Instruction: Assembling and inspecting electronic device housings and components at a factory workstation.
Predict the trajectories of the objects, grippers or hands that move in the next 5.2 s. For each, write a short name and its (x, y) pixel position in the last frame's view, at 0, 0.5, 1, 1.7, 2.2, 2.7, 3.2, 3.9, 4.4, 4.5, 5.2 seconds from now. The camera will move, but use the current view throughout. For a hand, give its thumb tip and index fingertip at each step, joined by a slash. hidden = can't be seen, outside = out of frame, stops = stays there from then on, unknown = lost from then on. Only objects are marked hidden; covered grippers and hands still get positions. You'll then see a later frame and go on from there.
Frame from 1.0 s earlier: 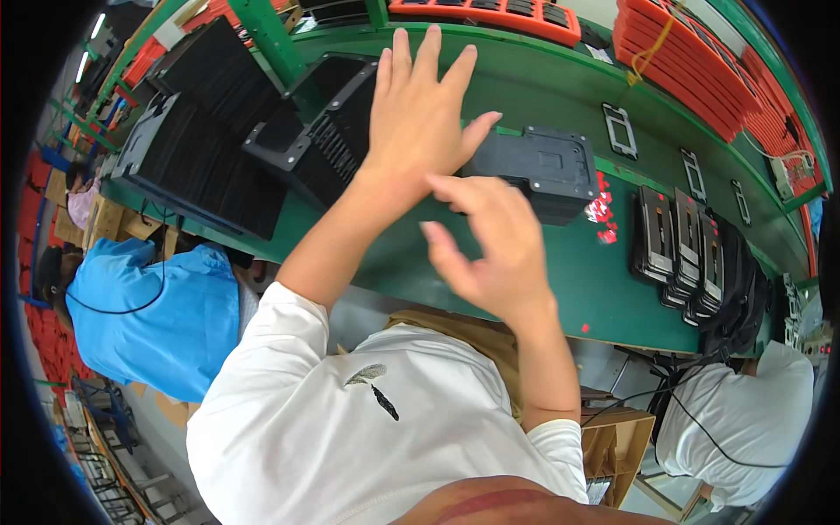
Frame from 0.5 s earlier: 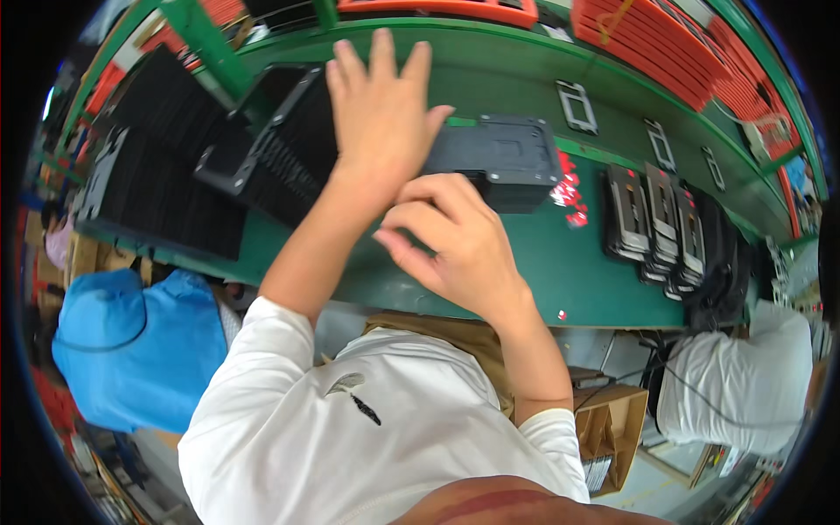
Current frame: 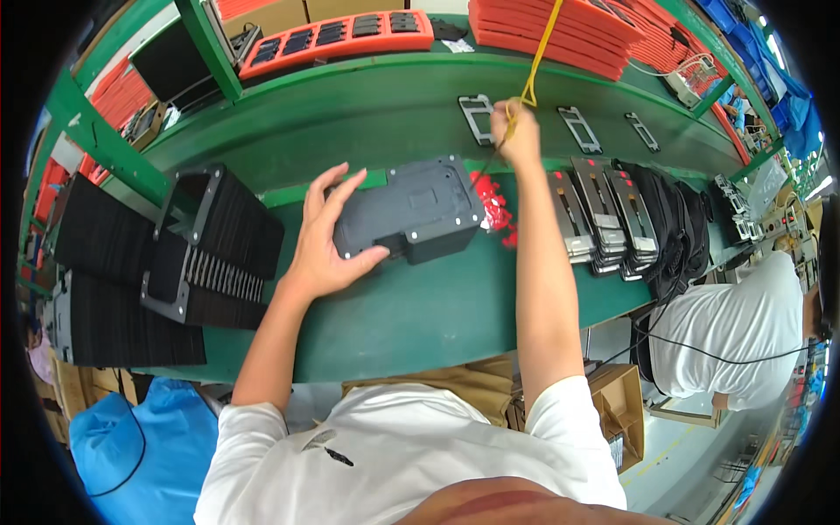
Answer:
silver metal phone frame: (479, 119) (448, 130) (572, 108) (396, 208) (386, 213) (406, 207) stops
phone screen panel with flex cable: (568, 213) (568, 213) (568, 213) (568, 213) (568, 213) (560, 203) (544, 192) (447, 284) (423, 290) (401, 272) (378, 177)
small red peel tab: (558, 175) (558, 175) (558, 175) (558, 175) (558, 175) hidden hidden hidden (476, 286) hidden hidden
left hand: (382, 255)/(364, 176) (390, 272)/(346, 174) (385, 258)/(343, 165) (379, 264)/(334, 163) (380, 264)/(367, 202) (388, 220)/(365, 167) (400, 204)/(376, 151) (444, 318)/(434, 243) (423, 317)/(420, 259) (396, 294)/(418, 252) (338, 198)/(373, 164)
right hand: (497, 111)/(500, 108) (462, 121)/(468, 117) (598, 116)/(611, 121) (435, 186)/(450, 184) (413, 196)/(427, 201) (553, 218)/(563, 202) (561, 228)/(568, 204) (465, 270)/(460, 251) (478, 281)/(473, 267) (491, 226)/(493, 224) (438, 239)/(417, 241)

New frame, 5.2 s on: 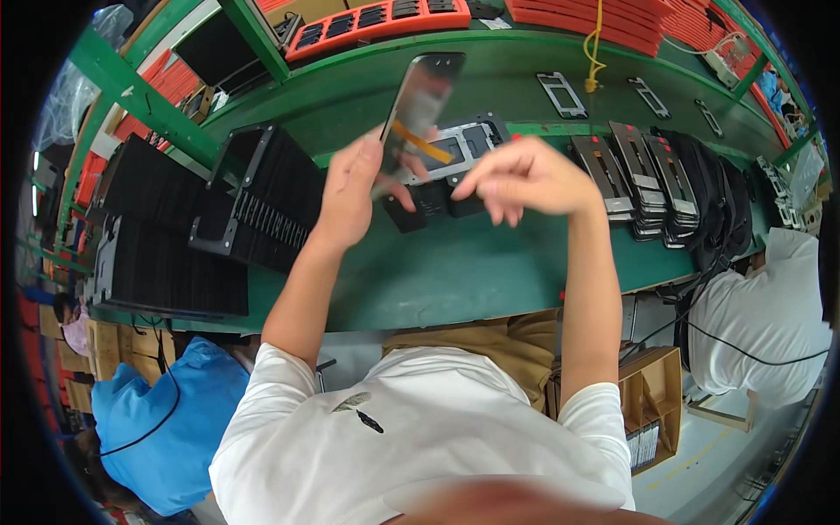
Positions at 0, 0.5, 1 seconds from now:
phone screen panel with flex cable: (417, 115) (455, 134) (457, 145)
left hand: (381, 135)/(415, 113) (449, 152)/(423, 103) (447, 167)/(422, 106)
right hand: (477, 181)/(458, 185) (510, 112)/(494, 103) (495, 136)/(491, 109)

